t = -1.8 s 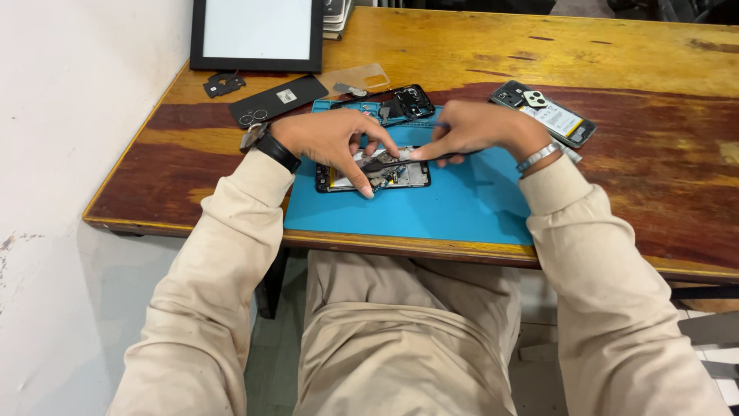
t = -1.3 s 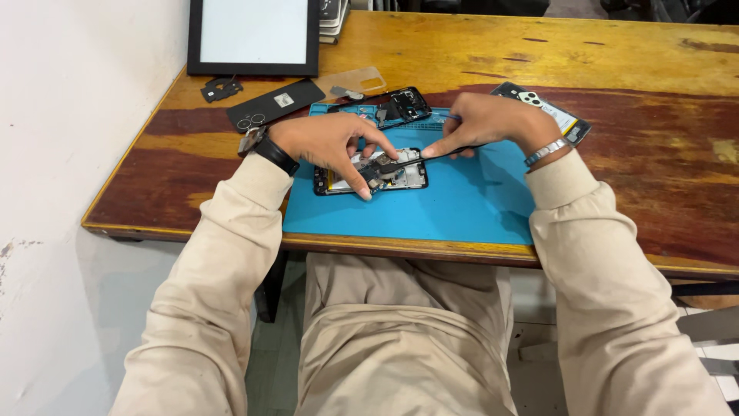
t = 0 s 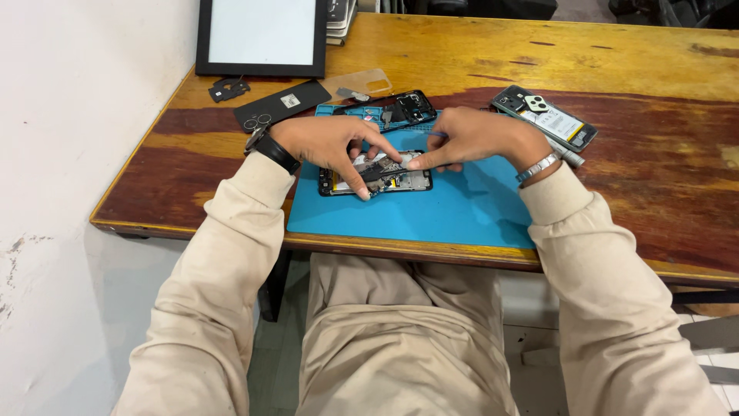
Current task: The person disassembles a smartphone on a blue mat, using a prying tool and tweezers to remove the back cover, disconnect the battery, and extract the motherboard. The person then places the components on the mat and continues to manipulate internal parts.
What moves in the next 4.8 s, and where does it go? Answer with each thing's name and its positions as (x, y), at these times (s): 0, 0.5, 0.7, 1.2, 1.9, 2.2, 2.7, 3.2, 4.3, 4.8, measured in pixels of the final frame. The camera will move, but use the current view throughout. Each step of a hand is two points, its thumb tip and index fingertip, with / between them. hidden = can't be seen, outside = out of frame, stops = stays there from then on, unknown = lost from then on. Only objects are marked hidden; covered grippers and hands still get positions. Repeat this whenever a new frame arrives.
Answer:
blue phone motherboard: (381, 174) (381, 174) (380, 174) (379, 174) (380, 174) (380, 172) (380, 175) (380, 174) (389, 152) (394, 149)
black cleaning brush: (423, 165) (427, 163) (434, 159) (425, 161) (435, 160) (428, 163) (426, 160) (435, 153) (452, 127) (447, 116)
thin blue-handled repair tool: (435, 134) (442, 128) (443, 127) (444, 124) (452, 120) hidden hidden hidden (481, 96) (478, 93)
left hand: (364, 201)/(404, 162) (365, 200)/(400, 160) (366, 199)/(401, 161) (365, 200)/(403, 160) (364, 200)/(400, 161) (364, 200)/(401, 161) (365, 201)/(399, 161) (364, 199)/(399, 159) (391, 144)/(386, 159) (390, 128)/(387, 148)
right hand: (414, 168)/(453, 170) (417, 165)/(456, 164) (423, 163)/(462, 160) (418, 162)/(456, 159) (427, 166)/(460, 158) (421, 166)/(453, 161) (419, 161)/(457, 162) (426, 156)/(465, 156) (441, 126)/(471, 136) (439, 124)/(471, 132)

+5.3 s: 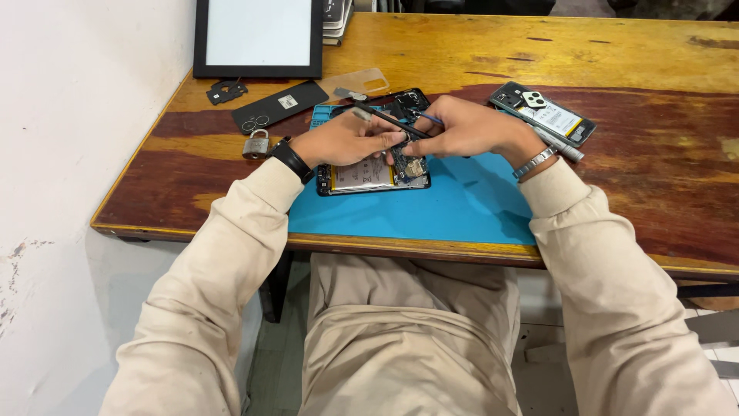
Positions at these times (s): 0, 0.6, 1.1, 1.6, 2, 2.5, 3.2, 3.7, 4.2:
black cleaning brush: (410, 129) (426, 141) (431, 139) (430, 136) (428, 143) (453, 120) (465, 117) (461, 124) (463, 128)
thin blue-handled repair tool: (432, 119) (437, 132) (431, 135) (428, 132) (443, 122) (463, 110) (471, 108) (468, 119) (466, 121)
left hand: (400, 138)/(405, 143) (390, 150)/(394, 146) (392, 155)/(396, 150) (391, 158)/(395, 152) (399, 191)/(408, 151) (415, 186)/(425, 147) (408, 196)/(415, 161) (408, 204)/(414, 169) (400, 178)/(406, 155)
right hand: (408, 154)/(423, 159) (413, 163)/(439, 169) (413, 158)/(435, 172) (410, 153)/(432, 168) (409, 164)/(435, 175) (434, 140)/(462, 149) (446, 135)/(475, 141) (442, 141)/(476, 145) (441, 142)/(475, 145)

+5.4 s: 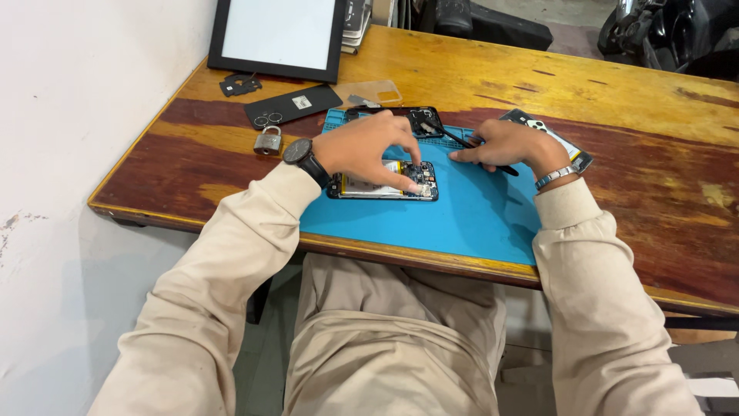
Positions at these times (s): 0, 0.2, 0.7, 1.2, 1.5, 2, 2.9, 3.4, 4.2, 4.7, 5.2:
thin blue-handled repair tool: (476, 139) (476, 129) (484, 126) (482, 128) (480, 126) (483, 127) (482, 128) stops
left hand: (412, 194)/(414, 166) (396, 200)/(400, 163) (400, 205)/(399, 175) (416, 212)/(394, 175) (411, 211)/(391, 177) (412, 209)/(406, 172) stops
right hand: (447, 157)/(480, 166) (447, 136)/(470, 160) (454, 143)/(477, 158) stops

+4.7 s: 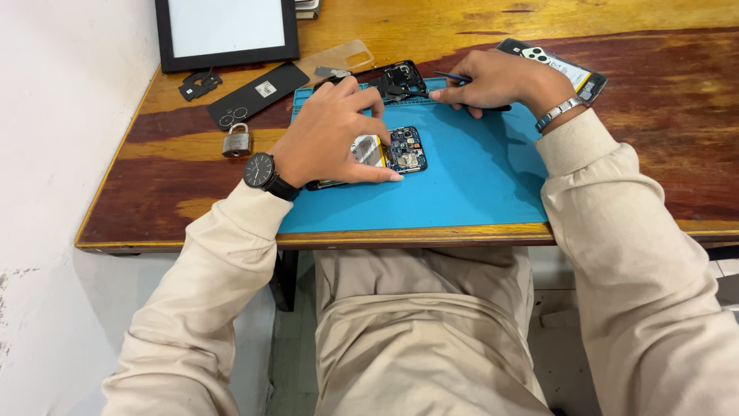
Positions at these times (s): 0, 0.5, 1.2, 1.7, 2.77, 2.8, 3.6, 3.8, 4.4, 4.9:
thin blue-handled repair tool: (460, 77) (460, 79) (459, 77) (462, 75) (458, 78) (459, 79) (453, 80) (450, 83) (441, 87) (439, 87)
right hand: (431, 99)/(464, 109) (431, 99)/(463, 109) (429, 98)/(463, 109) (430, 96)/(464, 109) (427, 99)/(462, 111) (427, 99)/(462, 111) (426, 98)/(456, 110) (424, 100)/(453, 111) (422, 103)/(445, 106) (421, 103)/(447, 108)

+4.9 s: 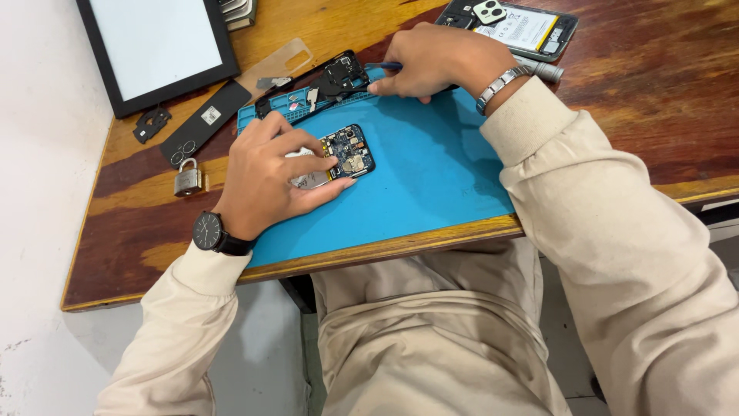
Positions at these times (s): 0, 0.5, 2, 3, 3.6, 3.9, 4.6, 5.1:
opened smartphone chassis with battery: (316, 165) (319, 184) (342, 195) (344, 197) (346, 196) (344, 196) (344, 201) (339, 201)
black cleaning brush: (393, 88) (382, 93) (382, 92) (387, 92) (379, 107) stops
thin blue-handled repair tool: (391, 66) (392, 67) (392, 68) (390, 69) (389, 60) (400, 113) (405, 168) (410, 183)
left hand: (347, 183)/(329, 164) (340, 204)/(334, 172) (378, 238)/(363, 200) (396, 237)/(368, 200) (391, 230)/(364, 196) (398, 245)/(357, 187) (401, 237)/(353, 176) (387, 239)/(358, 214)
right hand: (373, 89)/(408, 86) (373, 90)/(407, 86) (372, 91)/(408, 90) (372, 93)/(404, 85) (380, 104)/(391, 84) (392, 147)/(386, 138) (403, 196)/(378, 184) (407, 205)/(380, 200)

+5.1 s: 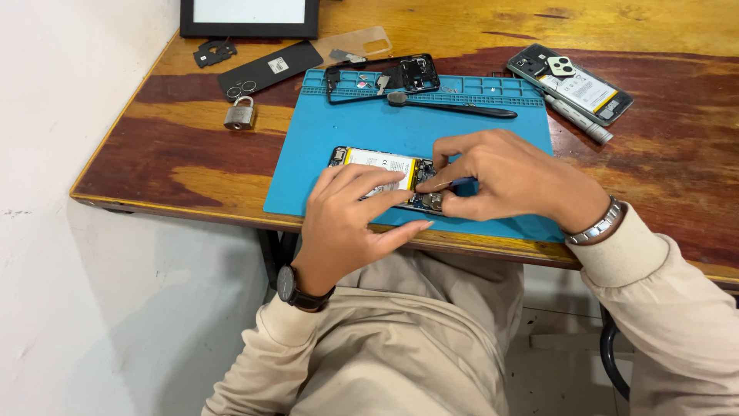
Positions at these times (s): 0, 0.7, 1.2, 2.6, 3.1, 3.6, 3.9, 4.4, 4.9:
thin blue-handled repair tool: (458, 183) (461, 191) (453, 201) (449, 208) (457, 181) (457, 180) (457, 179) (460, 176) (462, 169)
left hand: (424, 226)/(406, 194) (421, 223)/(404, 202) (419, 219)/(403, 193) (417, 218)/(404, 187) (418, 216)/(411, 190) (419, 216)/(413, 182) (417, 215)/(415, 182) (408, 212)/(413, 185) (412, 216)/(414, 182)
right hand: (451, 202)/(423, 191) (448, 206)/(424, 190) (438, 207)/(425, 191) (437, 221)/(422, 202) (452, 191)/(437, 179) (446, 200)/(436, 183) (443, 201)/(432, 181) (446, 198)/(435, 173) (444, 197)/(439, 177)

